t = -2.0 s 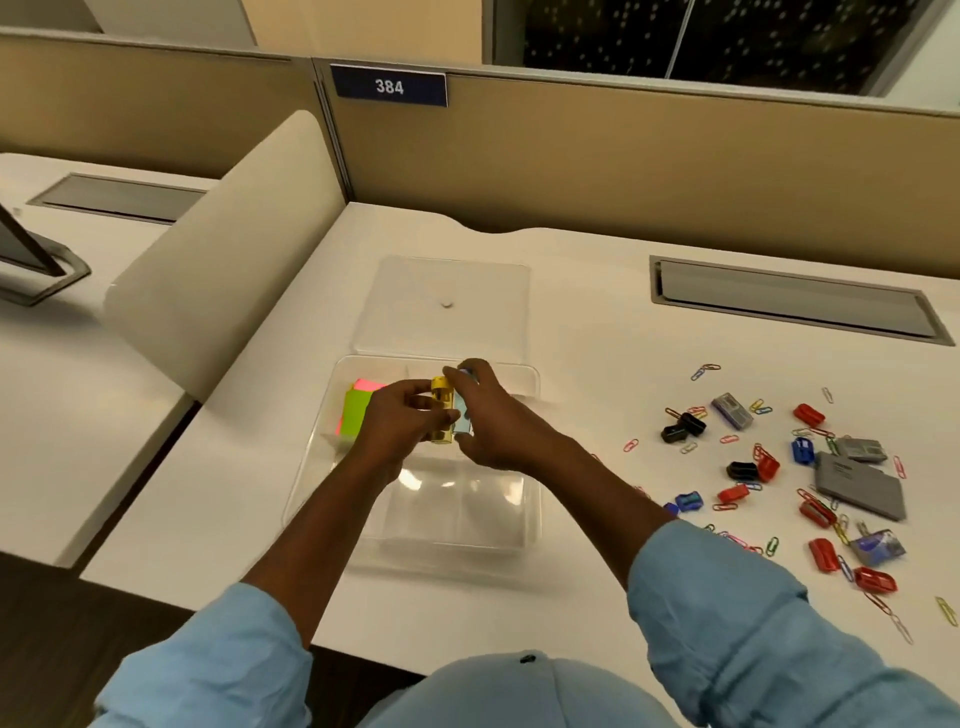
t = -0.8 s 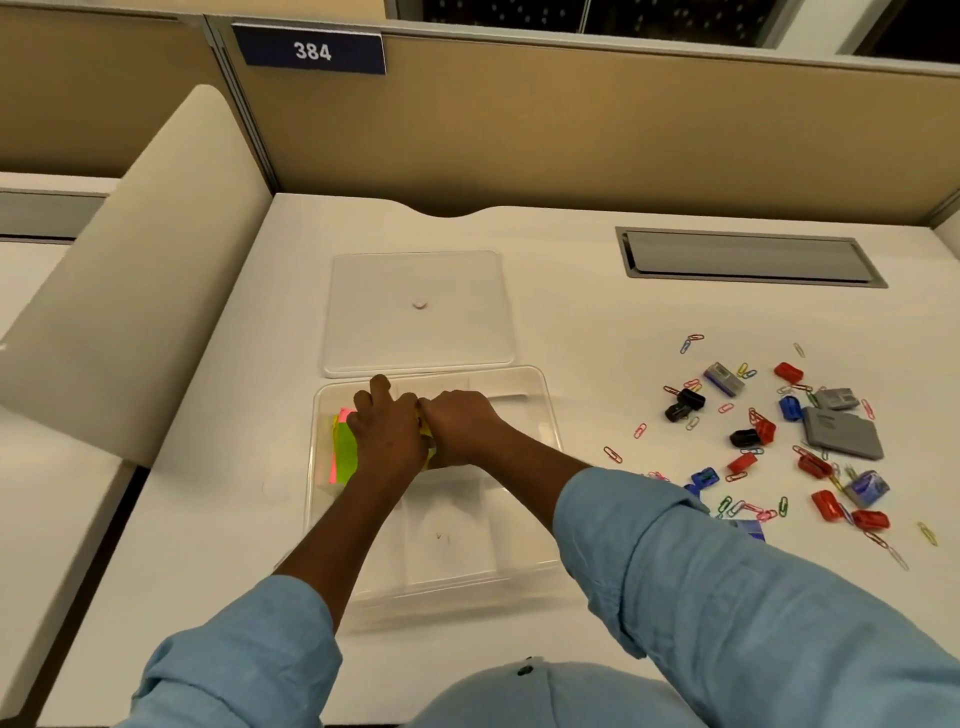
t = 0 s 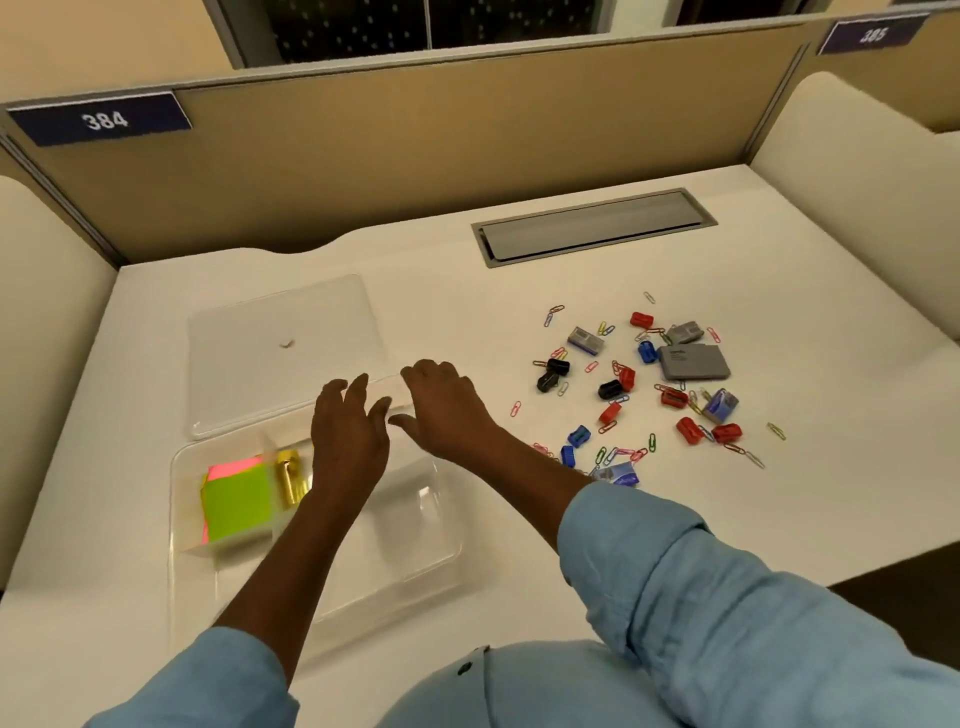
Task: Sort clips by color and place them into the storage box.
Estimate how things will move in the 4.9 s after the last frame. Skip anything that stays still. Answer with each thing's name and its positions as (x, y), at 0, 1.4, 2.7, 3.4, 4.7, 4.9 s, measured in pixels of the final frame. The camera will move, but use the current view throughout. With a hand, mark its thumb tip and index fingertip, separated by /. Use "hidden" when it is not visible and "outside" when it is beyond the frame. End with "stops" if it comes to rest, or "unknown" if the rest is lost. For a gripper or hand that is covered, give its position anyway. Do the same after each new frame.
small grey staple box: (585, 341) (596, 344) (498, 380) (373, 431) (381, 453) (381, 453)
small grey staple box: (684, 332) hidden (580, 362) (398, 425) (406, 442) (406, 442)
left hand: (376, 402)/(359, 382) (619, 354)/(586, 324) (514, 405)/(487, 363) (380, 455)/(371, 429) (589, 452)/(597, 421) (637, 471)/(642, 436)
right hand: (391, 416)/(408, 378) (681, 340)/(698, 315) (575, 364)/(562, 345) (416, 430)/(402, 413) (623, 373)/(632, 350) (675, 397)/(693, 372)

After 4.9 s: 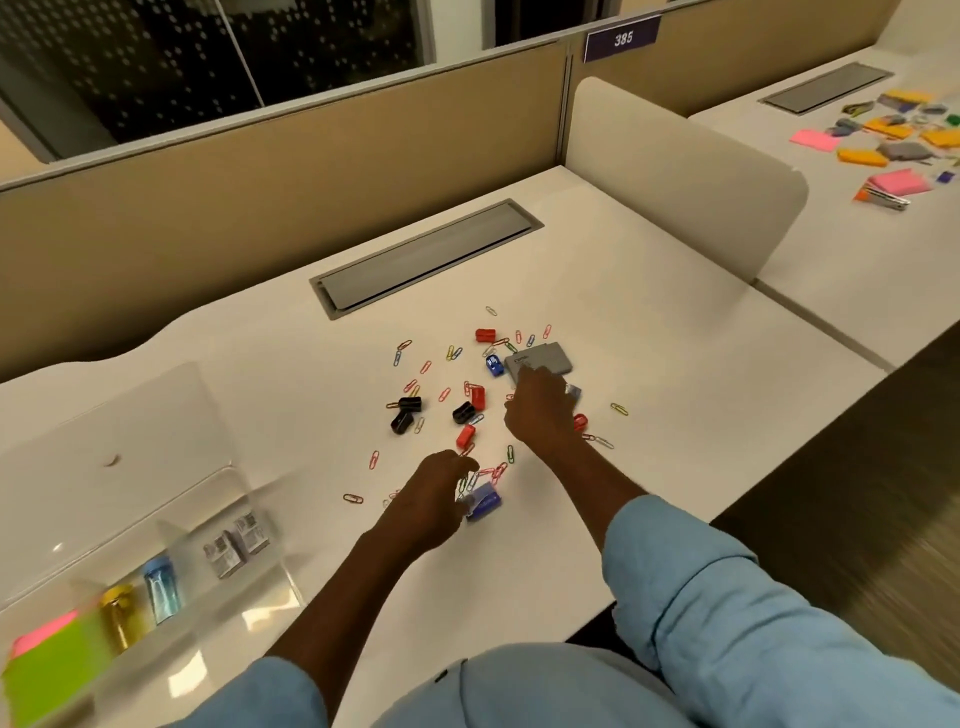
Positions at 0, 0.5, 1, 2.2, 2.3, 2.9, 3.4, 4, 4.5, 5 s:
blue staple box: (482, 503) (492, 497) (492, 483) (191, 538) (207, 532) (227, 542) stops
blue staple box: (574, 395) (562, 399) (557, 399) (232, 508) (228, 517) (236, 534) (235, 538) (234, 542) (251, 531) (251, 531)
left hand: (480, 495)/(482, 457) (493, 510)/(509, 461) (500, 488)/(505, 449) (207, 566)/(187, 532) (210, 557)/(201, 523) (238, 558)/(218, 533) (240, 563)/(225, 529) (244, 570)/(227, 532) (218, 558)/(200, 502) (399, 532)/(381, 483)
right hand: (513, 407)/(526, 378) (563, 406)/(577, 368) (563, 409)/(563, 378) (243, 524)/(217, 485) (244, 528)/(212, 491) (243, 529)/(207, 487) (253, 534)/(226, 492) (248, 541)/(232, 511) (227, 525)/(216, 478) (446, 453)/(427, 424)

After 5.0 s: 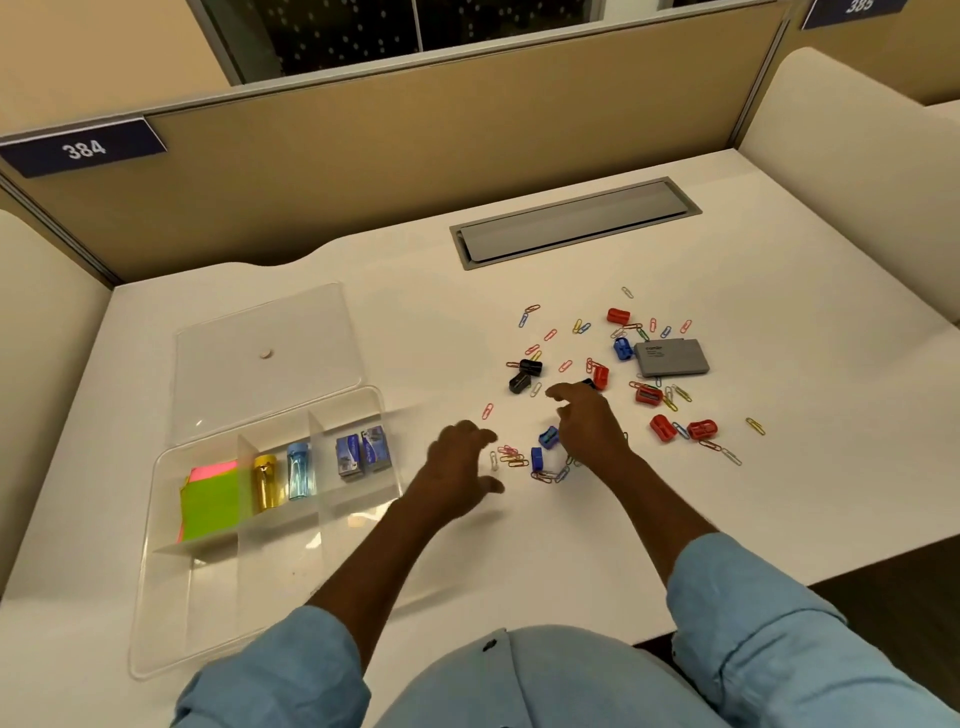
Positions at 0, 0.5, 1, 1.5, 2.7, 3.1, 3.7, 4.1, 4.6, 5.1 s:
blue pencil sharpener: (537, 459) (537, 461) (534, 457) (360, 459) hidden hidden (213, 614) stops
blue pencil sharpener: (549, 437) (547, 443) (549, 443) (380, 450) hidden hidden hidden hidden hidden (233, 600)
black pencil sharpener: (519, 383) (519, 383) (519, 383) (519, 383) (519, 383) (519, 383) (519, 383) (519, 384) (520, 386) (357, 439)
red pencil sharpener: (581, 412) (581, 412) (581, 412) (581, 412) (581, 412) (581, 412) hidden hidden hidden (391, 441)
left hand: (509, 485)/(498, 434) (555, 471)/(539, 439) (533, 460)/(535, 442) (369, 467)/(357, 441) (204, 606)/(209, 590) (248, 515)/(251, 500) (507, 410)/(503, 381) (525, 395)/(529, 373) (515, 390)/(521, 368) (362, 446)/(367, 446)
right hand: (564, 423)/(550, 390) (552, 455)/(536, 429) (547, 454)/(539, 432) (386, 446)/(373, 443) (224, 601)/(230, 582) (269, 504)/(264, 483) (544, 411)/(561, 374) (567, 425)/(574, 393) (553, 412)/(561, 379) (393, 444)/(394, 453)

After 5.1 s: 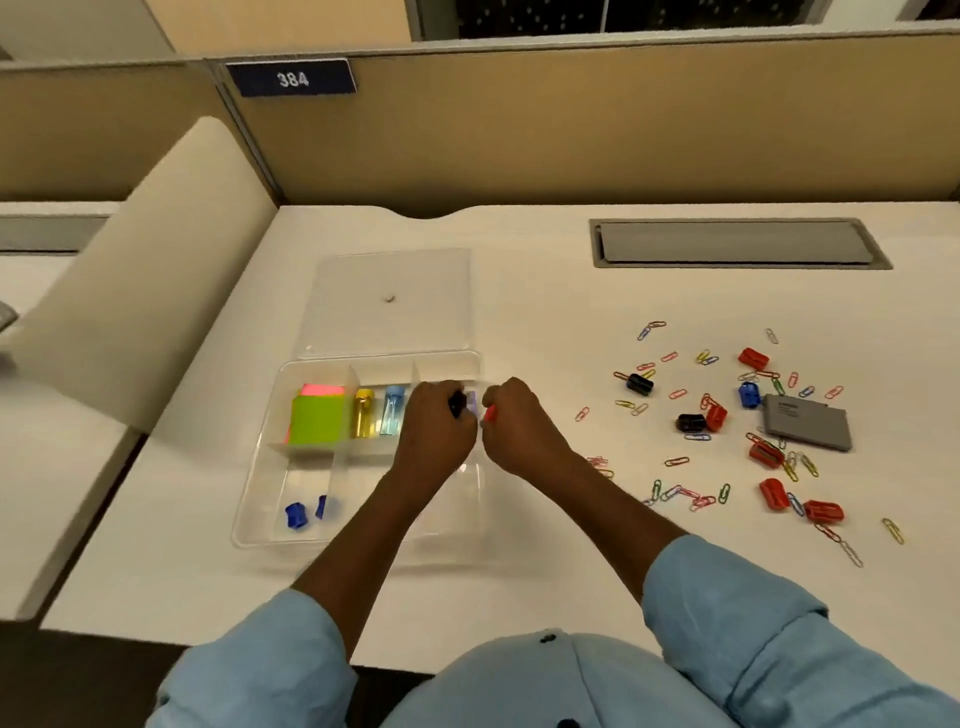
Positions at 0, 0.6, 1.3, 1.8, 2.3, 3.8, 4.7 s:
black pencil sharpener: (458, 402) hidden hidden (307, 505) stops
red pencil sharpener: (489, 414) hidden hidden hidden (310, 529) stops
black pencil sharpener: (690, 422) (690, 422) (690, 422) (690, 422) (690, 422) (346, 439) hidden
red pencil sharpener: (715, 417) (715, 417) (715, 417) (715, 417) hidden (359, 451) hidden
left hand: (462, 410)/(466, 412) (290, 509)/(294, 508) (322, 470)/(320, 455) (569, 404)/(564, 379) (688, 433)/(690, 404) (334, 456)/(346, 447) (305, 473)/(315, 453)
right hand: (488, 417)/(488, 426) (311, 514)/(307, 507) (335, 486)/(333, 452) (580, 412)/(584, 389) (706, 435)/(710, 390) (369, 453)/(354, 445) (329, 489)/(315, 457)

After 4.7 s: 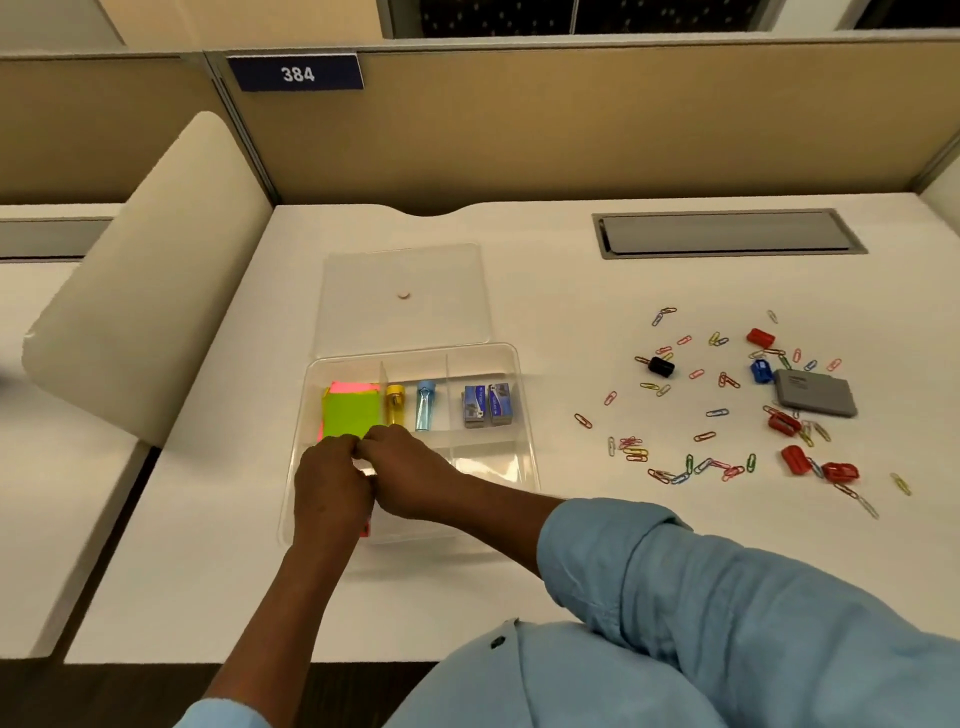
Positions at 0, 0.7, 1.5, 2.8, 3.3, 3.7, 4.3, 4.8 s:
black pencil sharpener: (660, 366) (660, 366) hidden (408, 433) (408, 450) (409, 463) (409, 485) hidden
blue pencil sharpener: (761, 371) (761, 371) hidden (424, 438) hidden hidden hidden hidden
left hand: (356, 470)/(364, 450) (620, 395)/(615, 372) (681, 381)/(682, 367) (401, 448)/(400, 417) (346, 496)/(344, 484) (390, 457)/(391, 439) (666, 420)/(664, 389) (783, 427)/(800, 402)
right hand: (382, 485)/(363, 454) (636, 392)/(640, 365) (763, 384)/(753, 361) (433, 443)/(422, 432) (368, 516)/(347, 480) (419, 475)/(400, 437) (685, 411)/(688, 377) (790, 452)/(805, 421)

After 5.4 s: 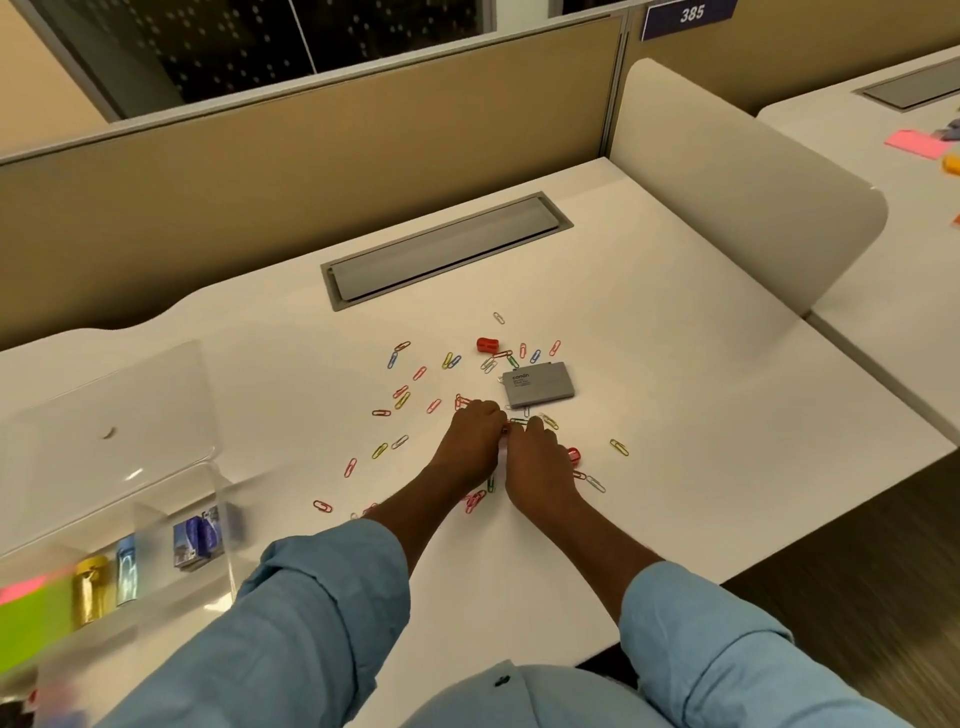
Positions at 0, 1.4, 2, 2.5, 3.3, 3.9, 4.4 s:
red pencil sharpener: (506, 428) outside hidden hidden hidden hidden hidden
left hand: (498, 437)/(503, 429) outside (10, 666)/(17, 650) (290, 484)/(288, 473) (491, 355)/(480, 328) (488, 354)/(493, 345) (460, 343)/(466, 334)
right hand: (506, 459)/(511, 424) outside (67, 656)/(72, 602) (346, 461)/(363, 427) (543, 452)/(558, 417) (552, 450)/(556, 419) (524, 432)/(527, 394)

